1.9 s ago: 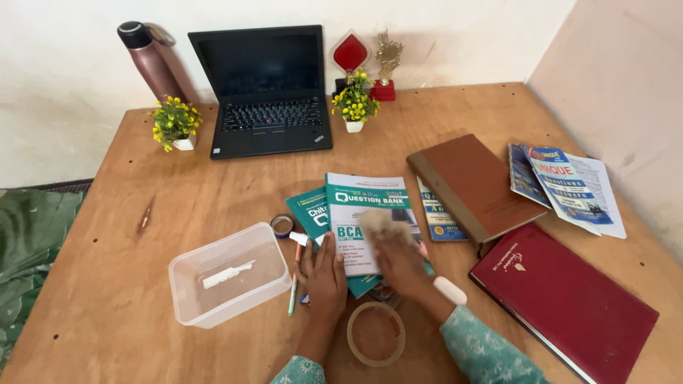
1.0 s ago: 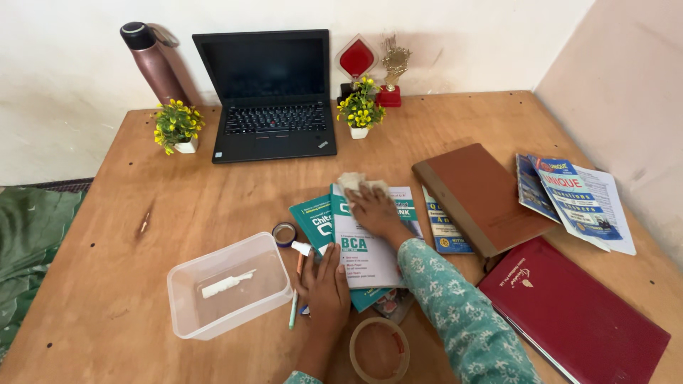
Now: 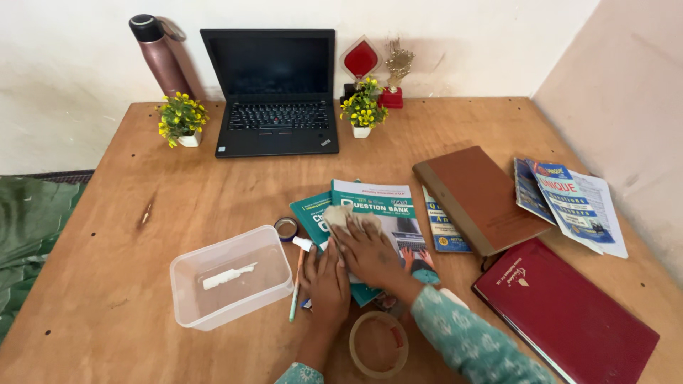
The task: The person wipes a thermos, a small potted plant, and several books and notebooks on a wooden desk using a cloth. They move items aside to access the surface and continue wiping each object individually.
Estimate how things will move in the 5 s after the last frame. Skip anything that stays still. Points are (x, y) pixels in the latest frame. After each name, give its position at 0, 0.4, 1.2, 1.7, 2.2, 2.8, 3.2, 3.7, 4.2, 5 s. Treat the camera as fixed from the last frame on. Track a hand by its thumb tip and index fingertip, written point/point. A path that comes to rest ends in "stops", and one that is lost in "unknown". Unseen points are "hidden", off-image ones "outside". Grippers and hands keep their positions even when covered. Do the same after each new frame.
beige cleaning cloth: (344, 219) (349, 183) (354, 230) (415, 234) (356, 221) (367, 184) (402, 198) (383, 237) (401, 190) (438, 273)
right hand: (342, 251)/(335, 226) (345, 205)/(343, 186) (352, 265)/(345, 239) (397, 261)/(400, 238) (347, 250)/(342, 226) (356, 202)/(357, 184) (382, 214)/(391, 197) (379, 267)/(377, 242) (383, 208)/(388, 191) (435, 303)/(438, 284)

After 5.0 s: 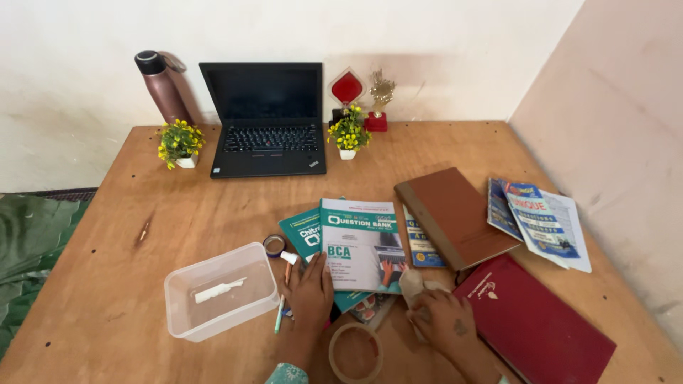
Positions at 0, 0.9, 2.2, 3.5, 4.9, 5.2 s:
beige cleaning cloth: (417, 288) (439, 246) (439, 246) (439, 246) (318, 237) (289, 236)
white and teal Question Bank book: (362, 244) (373, 223) (431, 137) (433, 143) stops
left hand: (327, 269)/(323, 254) (347, 253)/(338, 231) (407, 194)/(399, 180) (405, 208)/(397, 190) (326, 265)/(309, 244) (322, 265)/(306, 243)
right hand: (411, 317)/(413, 298) (395, 251)/(378, 241) (450, 163)/(441, 156) (443, 178)/(445, 175) (324, 245)/(317, 229) (303, 242)/(294, 229)

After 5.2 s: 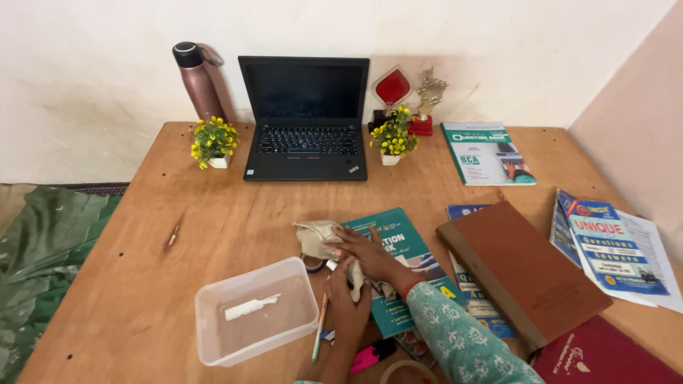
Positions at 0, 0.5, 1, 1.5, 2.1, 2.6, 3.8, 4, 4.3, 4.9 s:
beige cleaning cloth: (326, 243) (387, 222) (421, 268) (350, 261) (395, 229) (367, 289) (473, 242) (432, 246) (372, 236) (421, 251)
teal Chitra Question Bank book: (395, 269) (395, 269) (395, 269) (395, 269) (395, 269) (395, 269) (406, 249) (391, 248) (403, 255) (388, 254)
left hand: (366, 282)/(349, 257) (364, 280)/(345, 255) (365, 282)/(347, 256) (370, 284)/(354, 254) (367, 281)/(357, 253) (364, 281)/(361, 260) (367, 258)/(372, 240) (364, 253)/(366, 239) (348, 252)/(373, 240) (334, 256)/(368, 240)
right hand: (343, 253)/(333, 237) (387, 245)/(390, 221) (423, 285)/(427, 261) (366, 271)/(358, 256) (402, 240)/(408, 221) (374, 316)/(379, 283) (490, 228)/(489, 223) (431, 238)/(440, 226) (361, 238)/(358, 225) (421, 254)/(430, 232)

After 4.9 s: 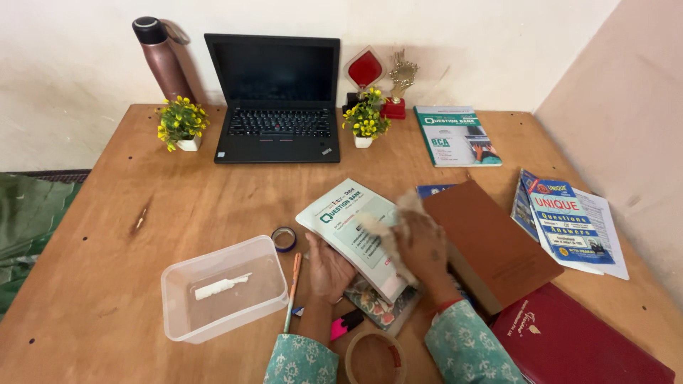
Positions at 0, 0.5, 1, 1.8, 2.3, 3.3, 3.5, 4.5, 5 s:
beige cleaning cloth: (394, 233) (326, 217) (336, 218) (379, 250) (391, 235) (356, 240) (389, 259) (348, 209) (386, 256)
teal Chitra Question Bank book: (361, 235) (375, 232) (382, 236) (375, 231) (376, 236) (380, 233) (377, 233) (377, 238) (371, 233)
left hand: (307, 236)/(341, 221) (311, 230)/(349, 222) (353, 238)/(355, 227) (333, 227)/(348, 220) (333, 224)/(350, 218) (306, 227)/(346, 215) (308, 227)/(341, 214) (333, 227)/(347, 222) (338, 233)/(341, 224)
right hand: (391, 233)/(400, 213) (334, 246)/(324, 225) (349, 200)/(347, 195) (374, 267)/(388, 239) (392, 232)/(415, 217) (370, 264)/(361, 240) (399, 254)/(395, 230) (348, 208)/(347, 196) (393, 254)/(399, 230)

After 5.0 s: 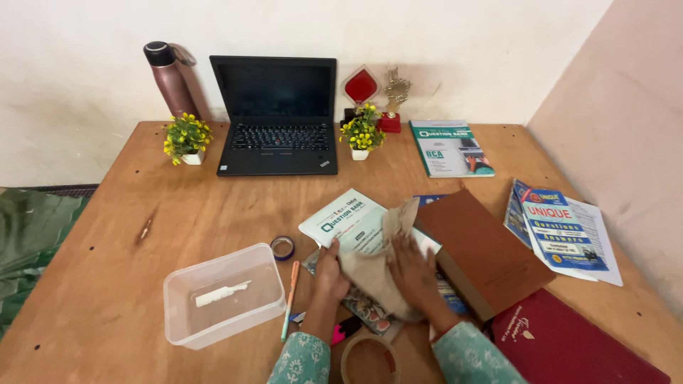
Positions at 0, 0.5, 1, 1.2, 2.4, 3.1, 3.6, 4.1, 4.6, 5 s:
beige cleaning cloth: (382, 261) (396, 237) (422, 211) (359, 250) (380, 255) (405, 295) (408, 308) stops
teal Chitra Question Bank book: (366, 239) (366, 236) (365, 202) (360, 234) (359, 256) (344, 242) (393, 201) (464, 172) (458, 144) (457, 136)
left hand: (335, 240)/(338, 231) (331, 240)/(343, 232) (318, 232)/(337, 217) (308, 242)/(338, 227) (320, 239)/(345, 231) (284, 232)/(311, 218) (324, 190)/(355, 183) (432, 183)/(434, 178) (434, 179)/(429, 158) (436, 177)/(435, 165)
right hand: (388, 260)/(395, 236) (403, 229)/(416, 214) (419, 247)/(416, 233) (370, 297)/(351, 274) (385, 234)/(379, 217) (410, 270)/(406, 252) (468, 245)/(437, 245) (489, 212)/(488, 209) (475, 177)/(474, 175) (473, 170)/(484, 166)

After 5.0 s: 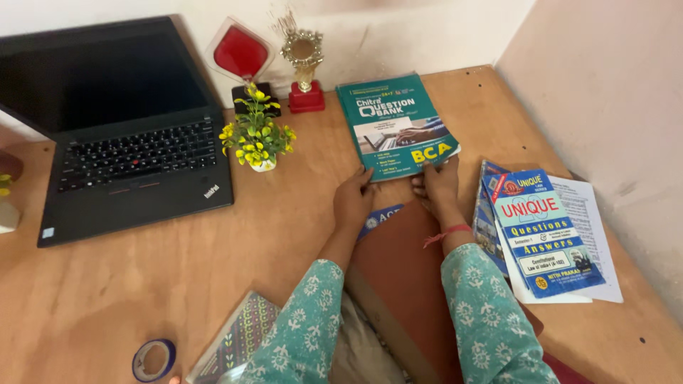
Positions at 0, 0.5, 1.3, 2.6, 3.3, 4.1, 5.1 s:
beige cleaning cloth: (361, 350) (361, 350) (361, 350) (351, 308) (394, 291) (312, 280) (347, 241)
teal Chitra Question Bank book: (395, 126) (395, 125) (393, 123) (390, 170) stops
brown hardcover book: (411, 293) (411, 293) (411, 293) (411, 293) (439, 300) (366, 354) (310, 332)
left hand: (374, 186)/(371, 167) (371, 179)/(372, 167) (371, 179)/(370, 166) outside outside outside/(271, 379) outside/(267, 353)
right hand: (425, 163)/(439, 154) (424, 161)/(441, 155) (421, 160)/(436, 159) outside/(346, 360) (390, 382)/(410, 340) outside (345, 284)/(350, 257)

